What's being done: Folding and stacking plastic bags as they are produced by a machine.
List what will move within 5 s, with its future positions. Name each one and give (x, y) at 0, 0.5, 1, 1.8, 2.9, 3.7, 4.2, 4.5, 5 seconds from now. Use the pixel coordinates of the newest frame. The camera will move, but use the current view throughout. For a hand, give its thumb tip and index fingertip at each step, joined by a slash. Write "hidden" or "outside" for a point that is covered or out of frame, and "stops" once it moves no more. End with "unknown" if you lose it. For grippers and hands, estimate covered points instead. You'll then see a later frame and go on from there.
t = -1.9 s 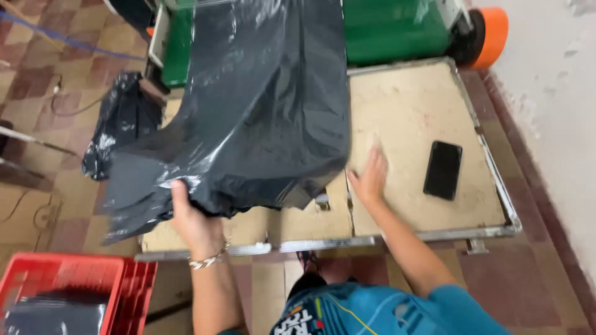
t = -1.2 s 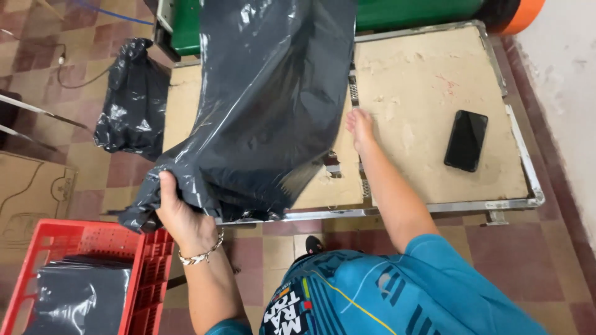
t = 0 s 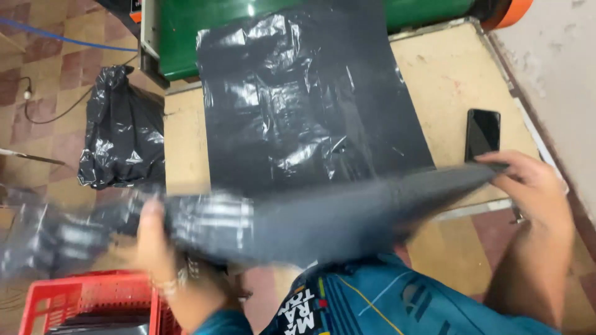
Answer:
bunch of black plastic bags: (303, 172) (306, 90) (301, 99) (314, 138) (314, 120) (319, 139) (315, 154) (314, 155) (321, 159)
left hand: (164, 215)/(153, 206) (221, 150)/(201, 160) (219, 192)/(221, 197) (236, 238)/(222, 236) (260, 105)/(247, 88) (261, 112)/(252, 96) (200, 141)/(200, 133) (263, 111)/(253, 96) (221, 119)/(216, 118)
right hand: (497, 182)/(481, 160) (408, 98)/(421, 95) (425, 139)/(428, 141) (421, 201)/(432, 184) (342, 77)/(347, 56) (402, 63)/(395, 70) (409, 87)/(399, 95) (340, 106)/(338, 85) (382, 76)/(379, 74)

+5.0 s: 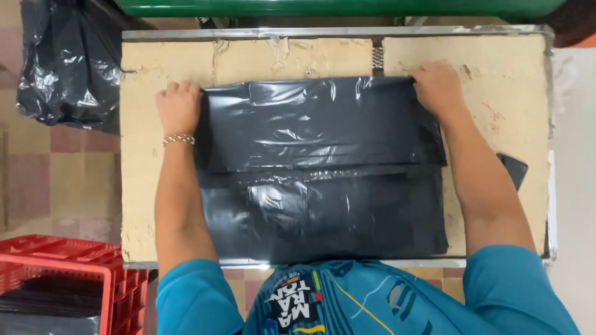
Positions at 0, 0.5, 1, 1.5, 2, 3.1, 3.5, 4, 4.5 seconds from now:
bunch of black plastic bags: (319, 172) (314, 183) (312, 174) (315, 173) (315, 179) (309, 181) (307, 217) (383, 194) (381, 190)
left hand: (200, 94)/(195, 92) (148, 152)/(156, 145) (200, 210)/(199, 213) (210, 231)/(207, 221) (253, 212)/(236, 186) (240, 224)/(233, 199) (289, 274)/(280, 263) (306, 187)/(301, 194) (318, 176)/(309, 180)
right hand: (418, 83)/(415, 79) (467, 140)/(471, 146) (421, 197)/(414, 192) (417, 219)/(410, 191) (354, 200)/(373, 170) (302, 208)/(312, 171) (284, 260)/(288, 250) (389, 238)/(362, 231) (391, 237)/(375, 235)

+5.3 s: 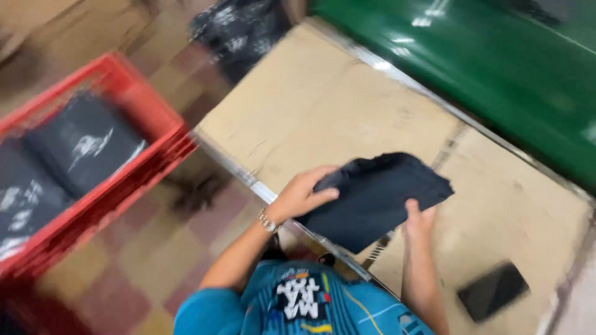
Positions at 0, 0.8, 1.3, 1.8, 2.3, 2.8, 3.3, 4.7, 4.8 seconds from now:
bunch of black plastic bags: (377, 197) (30, 127) (34, 127) (56, 126) (49, 130) (69, 135) (40, 129) hidden hidden
left hand: (340, 194)/(341, 169) outside (74, 109)/(35, 105) (85, 99)/(61, 98) (85, 100)/(64, 100) (78, 100)/(64, 100) (128, 144)/(118, 137) (318, 148)/(316, 147) (319, 148)/(316, 146)
right hand: (408, 197)/(427, 185) (126, 134)/(133, 125) (82, 175)/(74, 168) (83, 204)/(72, 182) (102, 164)/(115, 160) (116, 160)/(121, 156) (197, 167)/(198, 165) (407, 212)/(423, 208) (407, 212)/(424, 208)

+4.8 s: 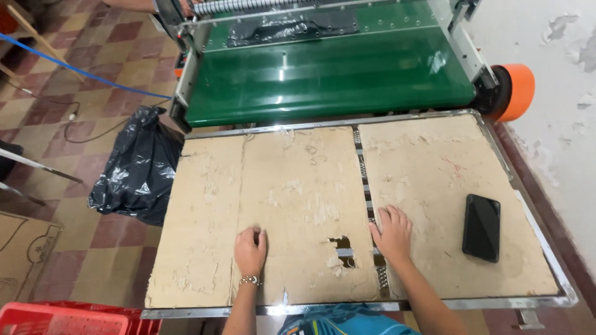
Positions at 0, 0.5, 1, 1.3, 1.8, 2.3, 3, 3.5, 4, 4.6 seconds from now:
bunch of black plastic bags: (293, 22) (293, 22) (293, 22) (293, 22) (293, 22) (274, 94) (273, 232) (296, 158) (296, 140) (302, 163)
left hand: (263, 232)/(260, 232) (264, 226)/(262, 228) (301, 158)/(299, 160) (300, 134)/(299, 140) (270, 116)/(279, 119) (247, 152)/(249, 157) (87, 273)/(78, 282) (208, 84)/(192, 67) (210, 230)/(196, 243) (206, 248)/(205, 250)
right hand: (371, 224)/(380, 210) (369, 224)/(378, 210) (366, 226)/(378, 210) (364, 228)/(377, 209) (363, 228)/(375, 209) (369, 207)/(383, 193) (431, 294)/(425, 293) (420, 148)/(419, 144) (403, 201)/(410, 202) (400, 229)/(418, 218)

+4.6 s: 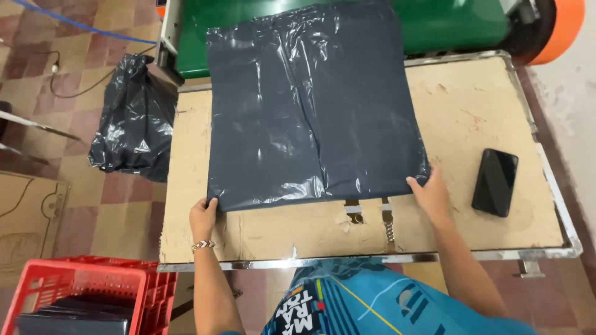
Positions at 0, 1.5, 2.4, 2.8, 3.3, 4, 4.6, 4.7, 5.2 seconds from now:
bunch of black plastic bags: (312, 110) (311, 120) (312, 94) (311, 97) (313, 116) (315, 128) (319, 128) (320, 131) (342, 139)
left hand: (214, 200)/(213, 203) (320, 234)/(320, 208) (274, 118)/(263, 100) (300, 114)/(295, 101) (245, 148)/(236, 136) (286, 93)/(287, 92) (231, 112)/(230, 113) (225, 110)/(224, 111) (201, 140)/(199, 142)
right hand: (410, 178)/(429, 167) (327, 234)/(320, 210) (369, 83)/(383, 74) (387, 55)/(392, 52) (411, 105)/(404, 111) (375, 94)/(378, 82) (401, 89)/(398, 89) (405, 85)/(403, 86) (444, 108)/(448, 117)

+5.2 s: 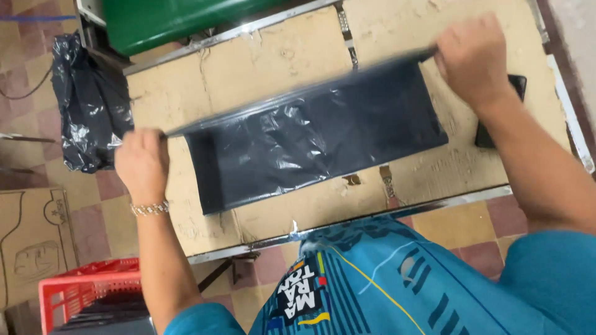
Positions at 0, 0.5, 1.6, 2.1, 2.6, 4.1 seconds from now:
bunch of black plastic bags: (312, 135) (314, 139) (310, 145) (309, 144) (336, 173) (363, 141)
left hand: (160, 137)/(158, 140) (242, 216)/(228, 205) (265, 161)/(239, 133) (259, 202)/(255, 199) (303, 133)/(312, 158) (362, 100)/(354, 85)
right hand: (443, 37)/(448, 49) (416, 156)/(416, 152) (352, 101)/(362, 75) (284, 208)/(279, 173) (331, 194)/(330, 203) (403, 135)/(420, 121)

